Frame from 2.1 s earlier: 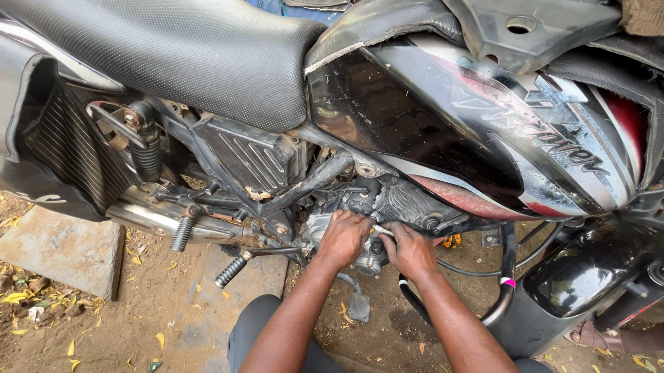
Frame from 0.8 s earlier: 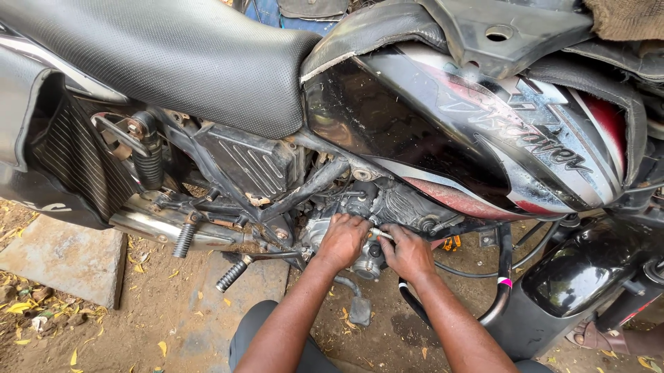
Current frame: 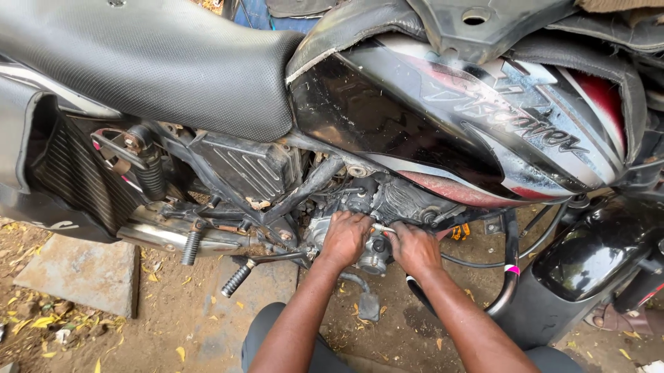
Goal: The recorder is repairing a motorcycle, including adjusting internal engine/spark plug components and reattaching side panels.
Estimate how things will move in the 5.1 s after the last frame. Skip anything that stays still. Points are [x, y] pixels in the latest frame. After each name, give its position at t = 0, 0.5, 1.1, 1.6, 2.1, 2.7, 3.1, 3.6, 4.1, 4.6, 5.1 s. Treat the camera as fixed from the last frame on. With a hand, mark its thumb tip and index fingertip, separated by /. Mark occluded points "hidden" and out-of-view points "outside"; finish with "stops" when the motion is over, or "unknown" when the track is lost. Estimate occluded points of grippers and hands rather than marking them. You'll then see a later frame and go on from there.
left hand: [365, 229]/[368, 226] [363, 232]/[370, 223] [361, 232]/[372, 221] [363, 235]/[368, 227] [361, 233]/[371, 223] [364, 233]/[369, 225] [351, 235]/[356, 227] unknown

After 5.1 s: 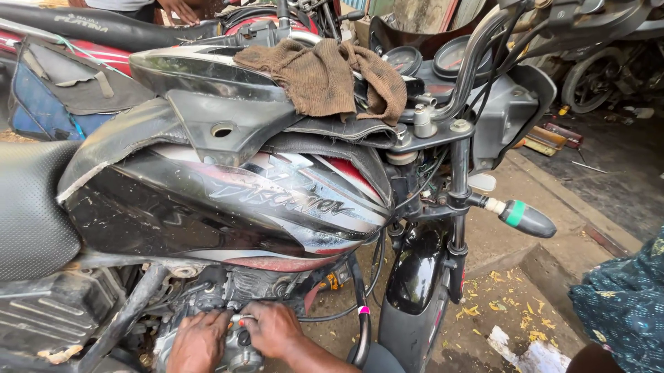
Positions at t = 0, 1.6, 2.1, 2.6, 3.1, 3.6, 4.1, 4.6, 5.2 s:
brown cloth rag: [324, 77] [357, 84] [400, 99] [162, 165] [318, 342] [234, 315] [237, 316] [319, 307] [235, 333]
black and silver side panel: [223, 91] [223, 91] [223, 91] [223, 91] [269, 109] outside outside [186, 330] [115, 333]
left hand: [221, 329]/[230, 310] [356, 57]/outside [394, 88]/[394, 74] [242, 179]/[208, 146] [237, 107]/[223, 111] outside outside outside outside

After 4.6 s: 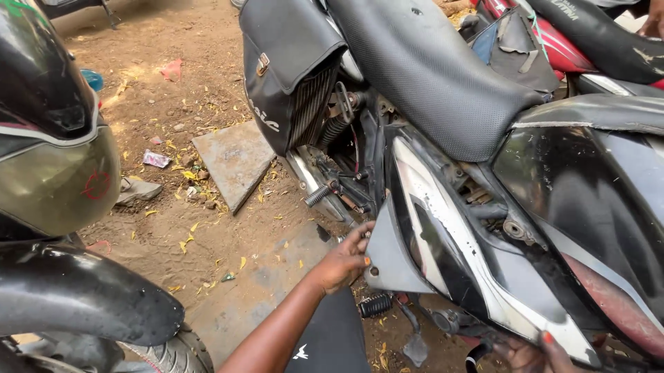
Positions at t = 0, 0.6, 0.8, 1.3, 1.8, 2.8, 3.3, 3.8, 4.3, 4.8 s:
brown cloth rag: [516, 354] [449, 286] [456, 280] [455, 286] [424, 282] [414, 295] [408, 295] [417, 287] [402, 297] [398, 291]
black and silver side panel: [451, 249] [421, 207] [421, 186] [430, 197] [397, 205] [409, 197] [404, 198] [423, 197] [399, 200] [402, 197]
left hand: [376, 256]/[382, 221] [356, 155]/[366, 155] [350, 152]/[364, 157] [368, 154]/[375, 169] [359, 130]/[375, 130] [364, 126]/[364, 131] [362, 122]/[370, 126] [368, 123]/[361, 124] [361, 123]/[357, 124] [362, 119]/[369, 119]
right hand: [553, 328]/[533, 307] [478, 284]/[484, 268] [479, 275]/[488, 256] [498, 269]/[500, 258] [430, 283]/[435, 273] [440, 268]/[440, 263] [428, 271]/[430, 266] [448, 261]/[439, 263] [427, 272]/[424, 279] [425, 260]/[422, 256]

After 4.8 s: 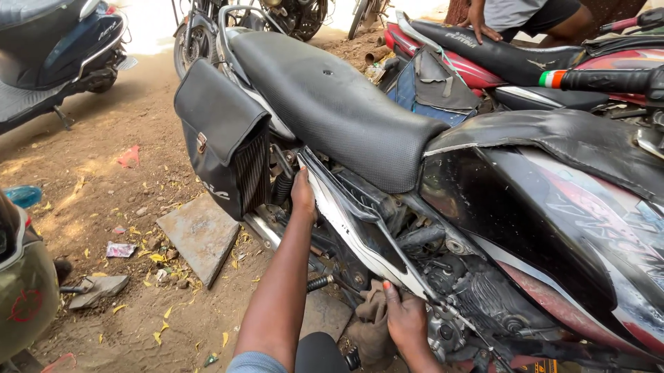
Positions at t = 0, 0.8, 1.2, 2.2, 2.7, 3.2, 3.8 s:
brown cloth rag: [369, 323] [396, 317] [427, 317] [438, 317] [456, 307] [440, 306] [441, 325]
black and silver side panel: [355, 230] [378, 225] [372, 217] [377, 222] [399, 219] [378, 224] [371, 208]
left hand: [303, 167]/[312, 165] [315, 158]/[303, 166] [313, 158]/[309, 165] [298, 151]/[301, 153] [300, 141]/[292, 135] [299, 136]/[279, 120] [492, 222]/[477, 187]
right hand: [386, 285]/[386, 282] [418, 261]/[407, 278] [460, 261]/[459, 260] [466, 263]/[466, 269] [480, 256]/[481, 256] [459, 268]/[474, 256] [470, 270]/[462, 267]

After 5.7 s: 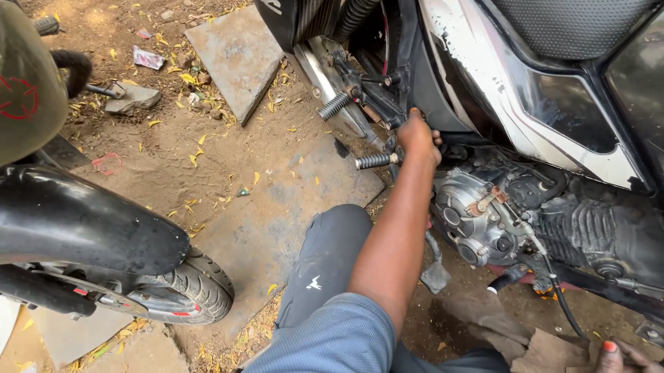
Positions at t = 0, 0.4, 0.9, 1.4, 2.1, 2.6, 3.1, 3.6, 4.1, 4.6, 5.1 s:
brown cloth rag: [524, 342] [512, 339] [514, 337] [517, 343] [527, 343] [537, 340] [538, 344] [544, 346] [536, 346] [528, 344] [518, 342]
left hand: [413, 108]/[423, 115] [411, 110]/[421, 115] [418, 115]/[420, 113] [417, 114]/[420, 117] [412, 124]/[413, 120] [418, 125]/[423, 123] [420, 124]/[427, 125] [421, 126]/[423, 127] [415, 124]/[418, 126] [419, 129]/[420, 126] [421, 123]/[424, 121]
right hand: [608, 351]/[614, 353] [602, 352]/[608, 354] [603, 350]/[609, 354] [604, 354]/[607, 357] [605, 346]/[614, 350] [592, 341]/[602, 342] [597, 346]/[612, 347] [599, 343]/[614, 344] [589, 347]/[602, 347] [586, 345]/[593, 345] [578, 351]/[580, 351]

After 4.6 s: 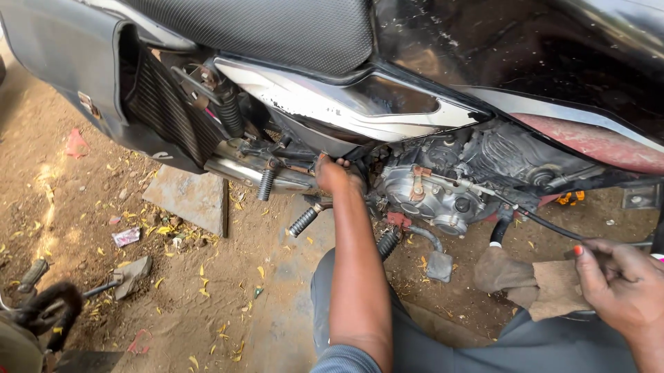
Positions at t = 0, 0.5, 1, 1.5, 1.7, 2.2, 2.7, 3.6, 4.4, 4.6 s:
brown cloth rag: [531, 282] [532, 280] [517, 282] [498, 299] [478, 281] [410, 280] [385, 241] [488, 248] [450, 247] [451, 249]
black spark plug cap: [500, 229] [500, 229] [500, 229] [500, 229] [500, 229] [500, 229] [483, 196] [513, 191] [523, 211] [530, 213]
left hand: [323, 156]/[323, 152] [321, 151]/[322, 147] [334, 154]/[329, 152] [486, 313]/[478, 269] [445, 311]/[449, 297] [404, 287]/[410, 285] [397, 250]/[393, 253] [497, 178]/[503, 191] [543, 219]/[525, 196] [553, 222]/[534, 197]
right hand: [578, 250]/[585, 245] [585, 255]/[590, 253] [575, 247]/[587, 246] [530, 269]/[520, 266] [464, 294]/[459, 278] [421, 328]/[429, 284] [499, 189]/[520, 167] [524, 194]/[528, 186] [539, 193]/[518, 182] [545, 194]/[521, 184]

